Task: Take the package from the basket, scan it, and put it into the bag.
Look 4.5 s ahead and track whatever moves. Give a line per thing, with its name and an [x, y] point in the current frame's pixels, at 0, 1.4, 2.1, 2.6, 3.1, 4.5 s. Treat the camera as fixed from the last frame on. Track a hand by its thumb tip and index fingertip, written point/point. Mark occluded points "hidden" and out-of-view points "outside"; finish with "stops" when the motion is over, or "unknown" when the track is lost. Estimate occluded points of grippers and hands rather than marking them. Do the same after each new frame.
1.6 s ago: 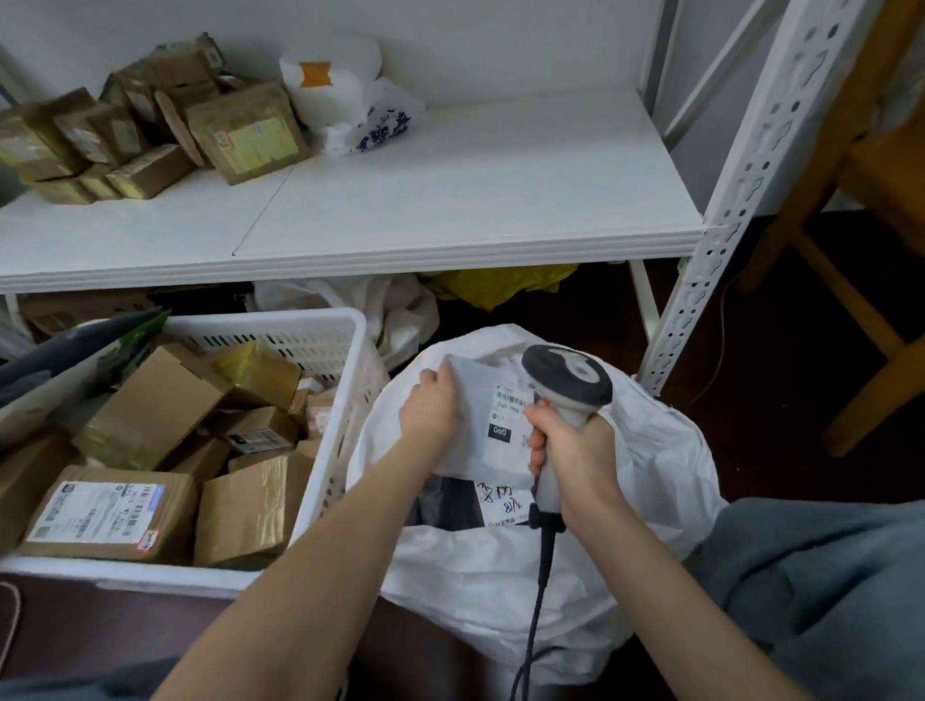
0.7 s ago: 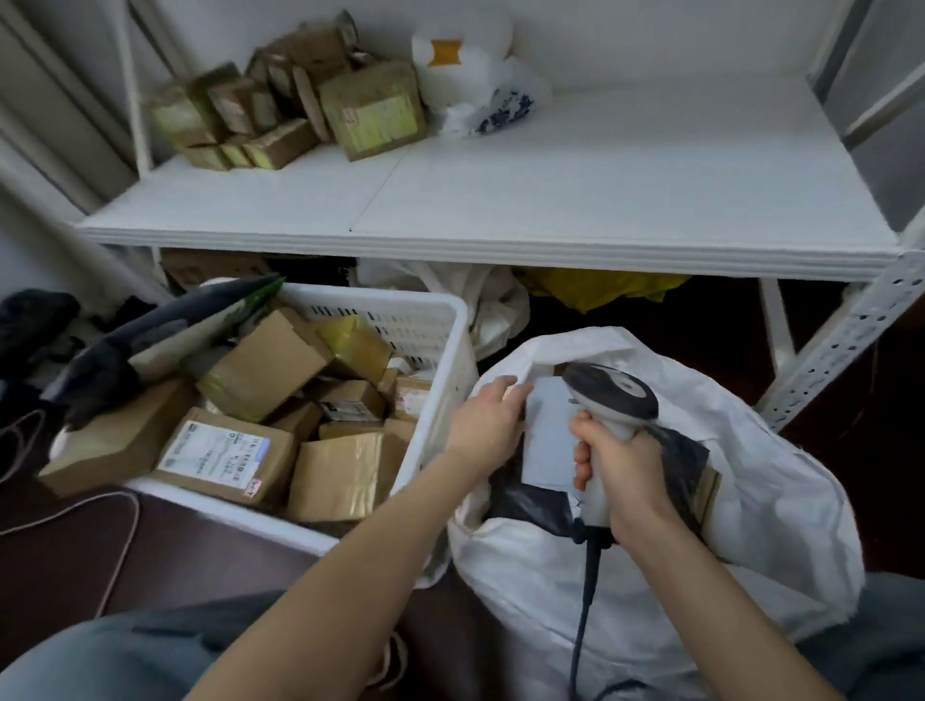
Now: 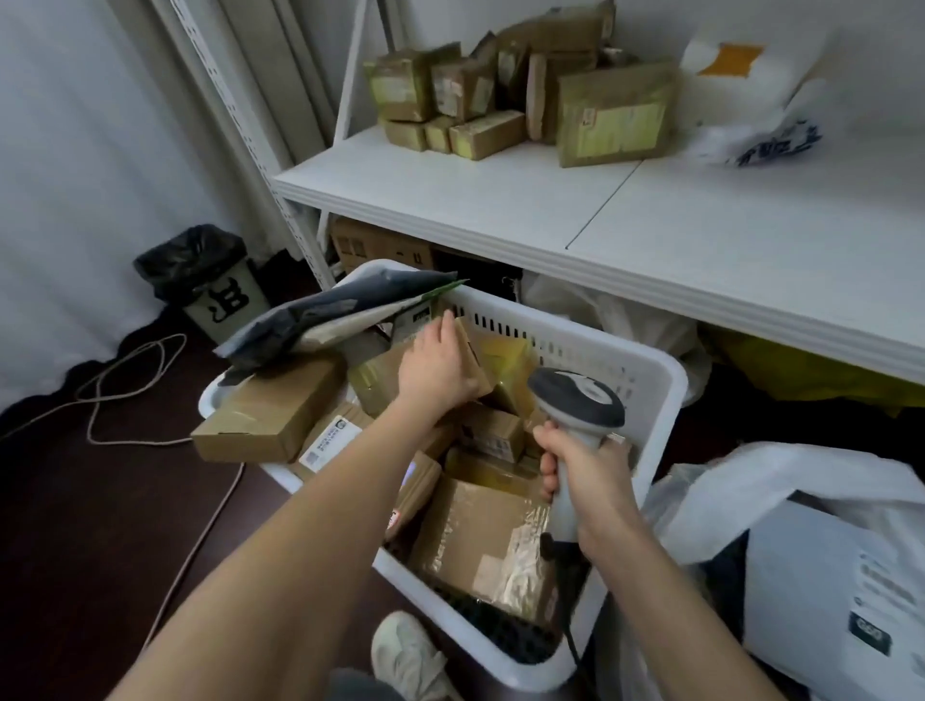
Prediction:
corded barcode scanner: [575, 419] outside outside outside outside outside
flat cardboard box with yellow tape: [412, 373] [837, 596] outside outside outside outside
left hand: [481, 383]/[446, 309] [681, 507]/[725, 492] [823, 673]/[779, 615] [810, 666]/[771, 605] [812, 661]/[774, 601] outside/[886, 628]
right hand: [533, 434]/[536, 438] [881, 639]/[866, 620] outside outside outside outside

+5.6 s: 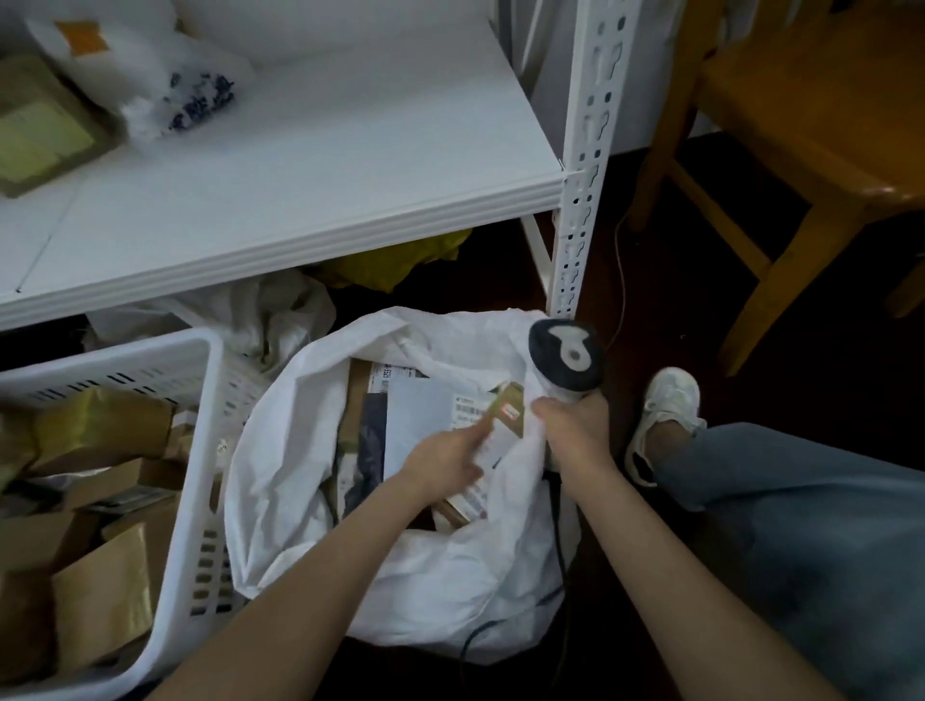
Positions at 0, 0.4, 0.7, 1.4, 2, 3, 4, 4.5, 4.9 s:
corded barcode scanner: [565, 370] [525, 339] [559, 345] [432, 417] [332, 456] [147, 471] [151, 486] [267, 427] [370, 407]
thick cardboard box with label: [113, 590] [113, 590] [113, 590] [113, 590] [113, 590] [123, 562] [71, 594] [141, 435] [284, 415]
large white woven sack: [412, 484] [405, 463] [418, 470] [459, 460] [487, 445] stops
left hand: [479, 470]/[487, 413] [401, 417]/[417, 416] [492, 560]/[482, 479] [395, 512]/[380, 497] [253, 504]/[247, 459] [98, 497]/[106, 490] [79, 595]/[26, 501] [115, 563]/outside [156, 460]/[199, 456]
right hand: [537, 406]/[552, 379] [494, 383]/[505, 347] [522, 404]/[550, 373] [412, 465]/[421, 439] [310, 490]/[305, 500] [114, 515]/[141, 490] [108, 532]/[129, 507] [164, 449]/[241, 421] [312, 461]/[330, 427]

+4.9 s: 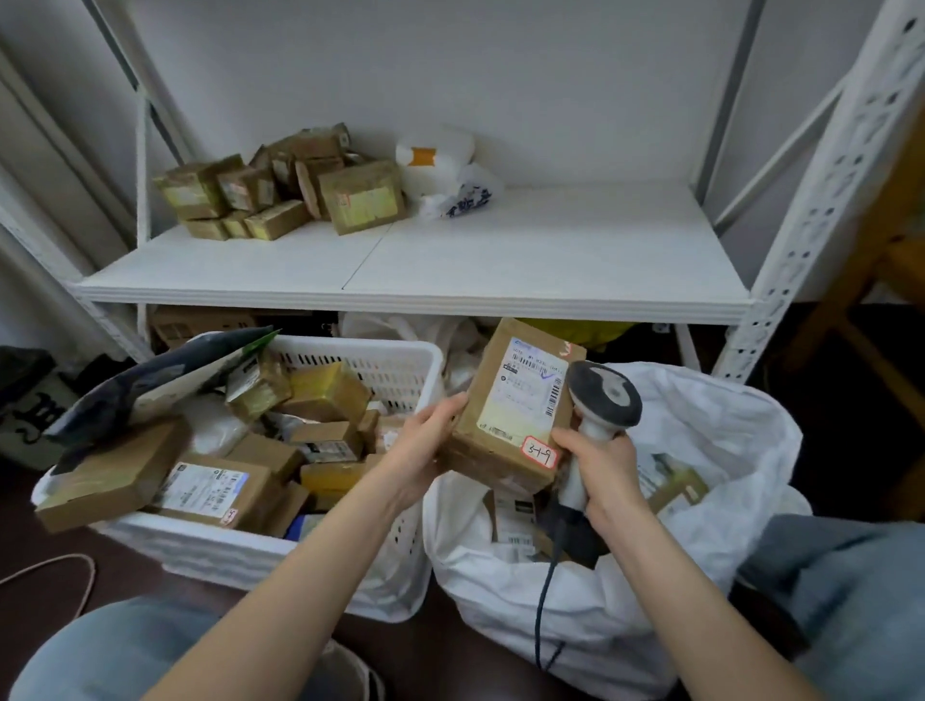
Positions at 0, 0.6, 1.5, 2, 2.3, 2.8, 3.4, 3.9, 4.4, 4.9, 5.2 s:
corded barcode scanner: [600, 412] [621, 485] [628, 476] [608, 447] [592, 453] [388, 415] [305, 426] [240, 422] [288, 405] [492, 393] [572, 411]
thick cardboard box with label: [516, 408] [546, 444] [547, 420] [540, 490] stops
flat brown box with 060 label: [113, 476] [113, 476] [113, 476] [113, 476] [113, 476] [113, 476] [113, 476] [127, 472] [164, 420] [412, 363] [485, 399]
left hand: [468, 398]/[475, 409] [519, 485]/[522, 474] [528, 448]/[497, 402] [518, 494]/[505, 468] [511, 476]/[511, 445] [341, 443]/[325, 421] [260, 472]/[255, 467] [159, 492]/[132, 455] [159, 408]/[132, 394] [307, 379]/[325, 382] [420, 463]/[442, 431]
right hand: [550, 435]/[563, 418] [580, 497]/[584, 517] [588, 480]/[594, 502] [578, 453]/[579, 465] [562, 464]/[566, 473] [364, 435]/[367, 443] [282, 442]/[286, 450] [218, 443]/[224, 449] [258, 426]/[263, 431] [442, 407]/[464, 399] [508, 411]/[539, 412]

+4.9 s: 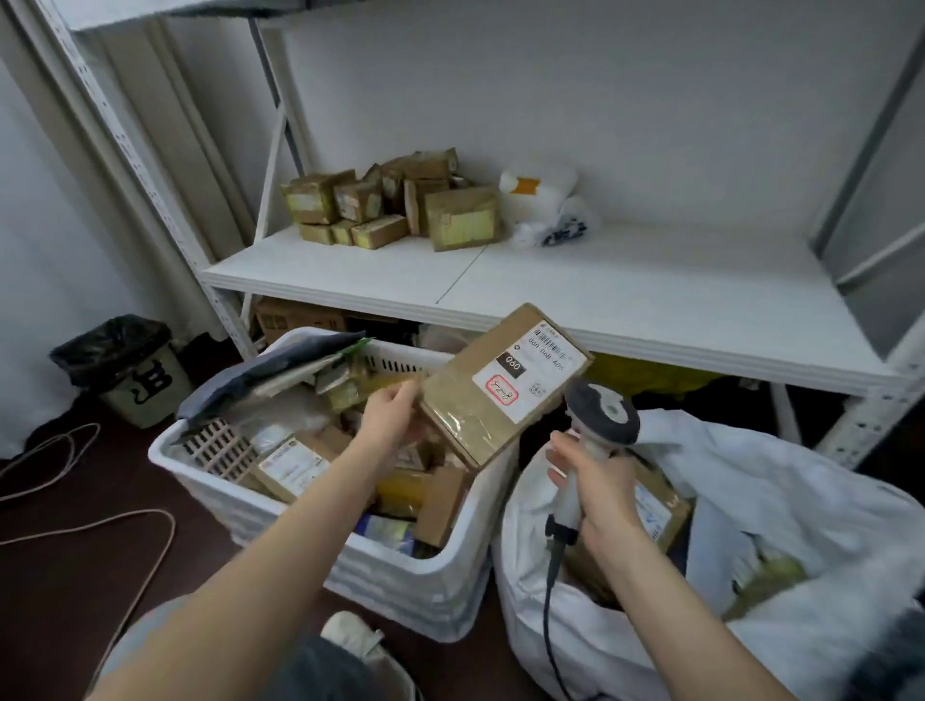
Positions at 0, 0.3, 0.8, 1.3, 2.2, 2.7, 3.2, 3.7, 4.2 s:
corded barcode scanner: [598, 429] [685, 462] [734, 524] [704, 569] [702, 570] [701, 558] [805, 502] [705, 477] [445, 392]
flat brown box with 060 label: [504, 384] [575, 432] [607, 496] [596, 516] [593, 517] [594, 509] [691, 514] [731, 548] [731, 548]
left hand: [417, 387]/[433, 393] [515, 487]/[538, 459] [581, 476]/[582, 466] [580, 506]/[564, 482] [578, 509]/[562, 486] [583, 497]/[570, 479] [711, 478]/[692, 465] [608, 464]/[599, 438] [383, 414]/[375, 397]
right hand: [548, 436]/[566, 431] [619, 452]/[643, 457] [682, 520]/[685, 518] [659, 570]/[667, 609] [658, 574]/[679, 632] [655, 562]/[669, 602] [758, 501]/[759, 509] [667, 480]/[671, 497] [419, 407]/[421, 414]

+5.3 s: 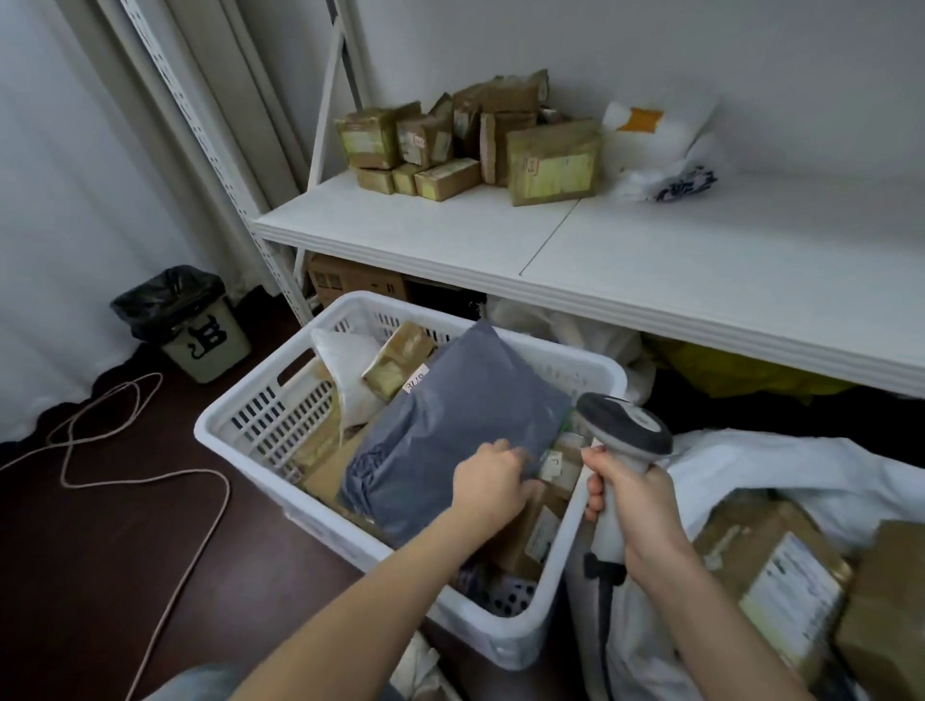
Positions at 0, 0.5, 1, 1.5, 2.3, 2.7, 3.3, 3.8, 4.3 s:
corded barcode scanner: [622, 444] [574, 443] [688, 440] [829, 538] [692, 517] [820, 552] outside outside outside
dark gray plastic mailer: [451, 431] [498, 461] [661, 401] [761, 623] [816, 601] outside hidden hidden hidden
left hand: [533, 480]/[523, 459] [470, 459]/[435, 438] [510, 361]/[516, 354] [650, 556]/[657, 550] [529, 500]/[514, 492] [562, 432]/[575, 433] [609, 479]/[598, 462] [601, 496]/[590, 483] [599, 496]/[583, 481]
right hand: [581, 453]/[588, 466] [540, 452]/[545, 458] [637, 432]/[630, 443] [760, 526]/[767, 522] [648, 522]/[652, 513] [757, 551]/[746, 553] outside outside outside

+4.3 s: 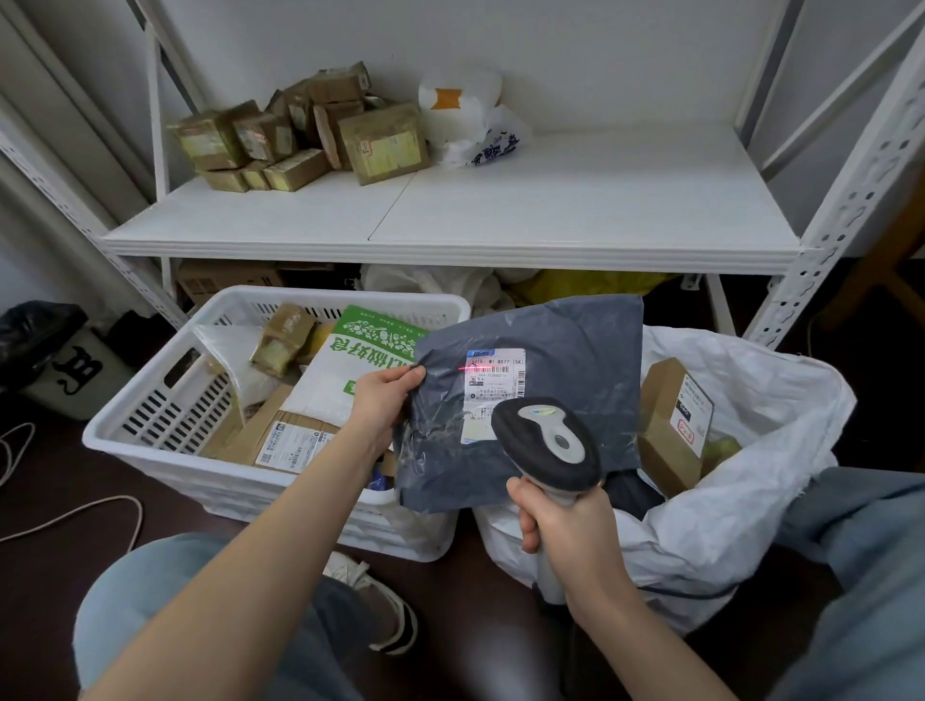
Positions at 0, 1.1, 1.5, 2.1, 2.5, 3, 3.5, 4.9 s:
corded barcode scanner: [548, 464] [666, 391] [658, 353] [707, 380] [730, 361] [720, 393] [710, 401] [913, 412]
dark gray plastic mailer: [520, 402] [622, 373] [624, 364] [652, 421] [652, 353] [647, 400] [645, 421] [620, 415]
large white woven sack: [665, 481] [665, 481] [665, 481] [665, 481] [665, 481] [665, 481] [665, 481] [659, 435]
left hand: [426, 374]/[420, 371] [566, 389]/[515, 329] [543, 355]/[530, 340] [599, 401]/[596, 384] [604, 324]/[621, 309] [579, 367]/[557, 312] [624, 474]/[643, 401] [669, 486]/[696, 459]
right hand: [510, 482]/[524, 517] [627, 393]/[631, 405] [627, 353]/[639, 355] [667, 381]/[681, 376] [685, 357]/[702, 353] [683, 393]/[699, 391] [678, 400]/[687, 396] [843, 424]/[870, 418]

